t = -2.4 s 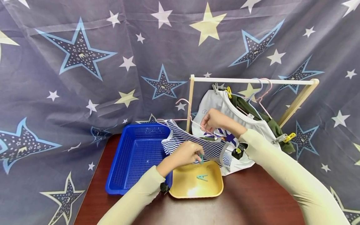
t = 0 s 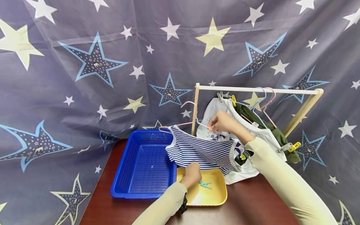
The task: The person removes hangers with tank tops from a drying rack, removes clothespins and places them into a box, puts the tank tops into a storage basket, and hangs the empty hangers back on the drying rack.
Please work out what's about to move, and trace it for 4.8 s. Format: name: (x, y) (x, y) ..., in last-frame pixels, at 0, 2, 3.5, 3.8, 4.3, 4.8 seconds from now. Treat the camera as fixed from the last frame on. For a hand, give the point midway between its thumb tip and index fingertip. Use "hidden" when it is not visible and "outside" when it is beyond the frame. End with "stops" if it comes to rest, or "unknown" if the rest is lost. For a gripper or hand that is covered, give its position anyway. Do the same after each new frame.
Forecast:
pink wire hanger: (196, 122) (198, 115) (202, 116) (204, 120) (204, 119) (209, 119)
right hand: (205, 129) (206, 121) (201, 121) (200, 123) (199, 122) (205, 121)

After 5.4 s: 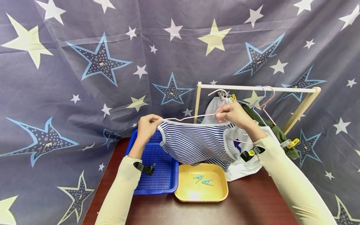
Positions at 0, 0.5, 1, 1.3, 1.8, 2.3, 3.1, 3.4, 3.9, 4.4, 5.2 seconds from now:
blue and white striped tank top: (197, 144) (197, 144) (197, 144) (197, 143) (197, 144) (197, 146) (198, 153) (198, 154) (200, 144) (200, 140) (198, 129)
pink wire hanger: (215, 114) (214, 110) (211, 107) (209, 107) (208, 105) (208, 98) (200, 90) (204, 94) (215, 99) (228, 104) (230, 113)
left hand: (158, 119) (158, 121) (161, 118) (165, 116) (170, 116) (171, 120) (185, 129) (182, 125) (175, 107) (179, 91) (175, 72)
right hand: (211, 116) (211, 112) (208, 108) (206, 107) (205, 105) (207, 97) (202, 88) (206, 90) (217, 97) (228, 103) (227, 111)

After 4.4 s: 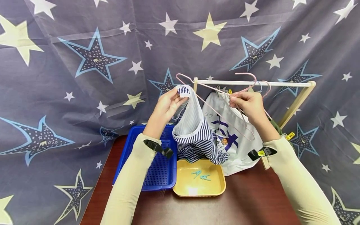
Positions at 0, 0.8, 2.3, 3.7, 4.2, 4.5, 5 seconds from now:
blue and white striped tank top: (197, 136) (195, 125) (143, 105) (145, 129) (151, 138) (155, 143) (155, 149)
pink wire hanger: (224, 100) (226, 109) (218, 109) (217, 111) (217, 112) stops
left hand: (175, 88) (171, 68) (112, 26) (123, 80) (137, 97) (143, 107) (146, 127)
right hand: (224, 99) (224, 107) (217, 107) (217, 108) (217, 109) stops

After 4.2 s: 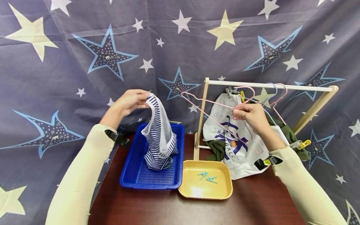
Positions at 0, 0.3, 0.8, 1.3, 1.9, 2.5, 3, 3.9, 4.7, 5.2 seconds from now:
blue and white striped tank top: (159, 137) (162, 142) (163, 149) (163, 152) (165, 150) (165, 149) (165, 149) (167, 155) (162, 150) (162, 150)
pink wire hanger: (228, 114) (228, 115) (227, 116) (227, 118) (229, 120) (233, 120) (233, 120) (234, 119) (248, 110) (251, 110)
left hand: (147, 96) (152, 105) (154, 126) (161, 146) (159, 155) (158, 159) (159, 159) (158, 148) (177, 152) (178, 152)
right hand: (228, 111) (228, 111) (227, 113) (225, 114) (228, 115) (231, 116) (231, 116) (233, 114) (246, 104) (249, 103)

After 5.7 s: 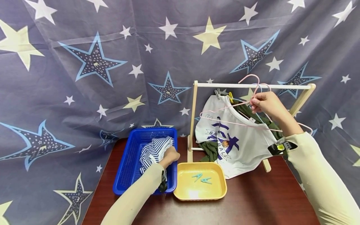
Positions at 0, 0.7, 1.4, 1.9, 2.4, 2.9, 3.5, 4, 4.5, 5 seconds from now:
pink wire hanger: (249, 111) (241, 111) (238, 108) (235, 104) (231, 113) (229, 112) (217, 113) stops
right hand: (244, 103) (236, 105) (235, 100) (230, 99) (225, 105) (223, 104) (211, 106) (208, 107) (209, 106) (212, 104)

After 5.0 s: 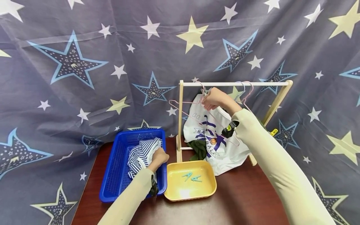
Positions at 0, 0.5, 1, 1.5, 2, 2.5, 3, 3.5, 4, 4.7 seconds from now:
light blue wire hanger: (238, 96) (238, 96) (238, 96) (238, 96) (234, 101) (230, 101) (228, 100) (227, 98) (232, 96) (247, 102)
white basketball print tank top: (214, 135) (214, 135) (214, 135) (214, 135) (214, 135) (214, 135) (215, 134) (215, 134) (218, 133) (228, 136)
right hand: (198, 103) (205, 97) (224, 91) (237, 96) (232, 104) (227, 105) (226, 105) (226, 103) (232, 102) (246, 106)

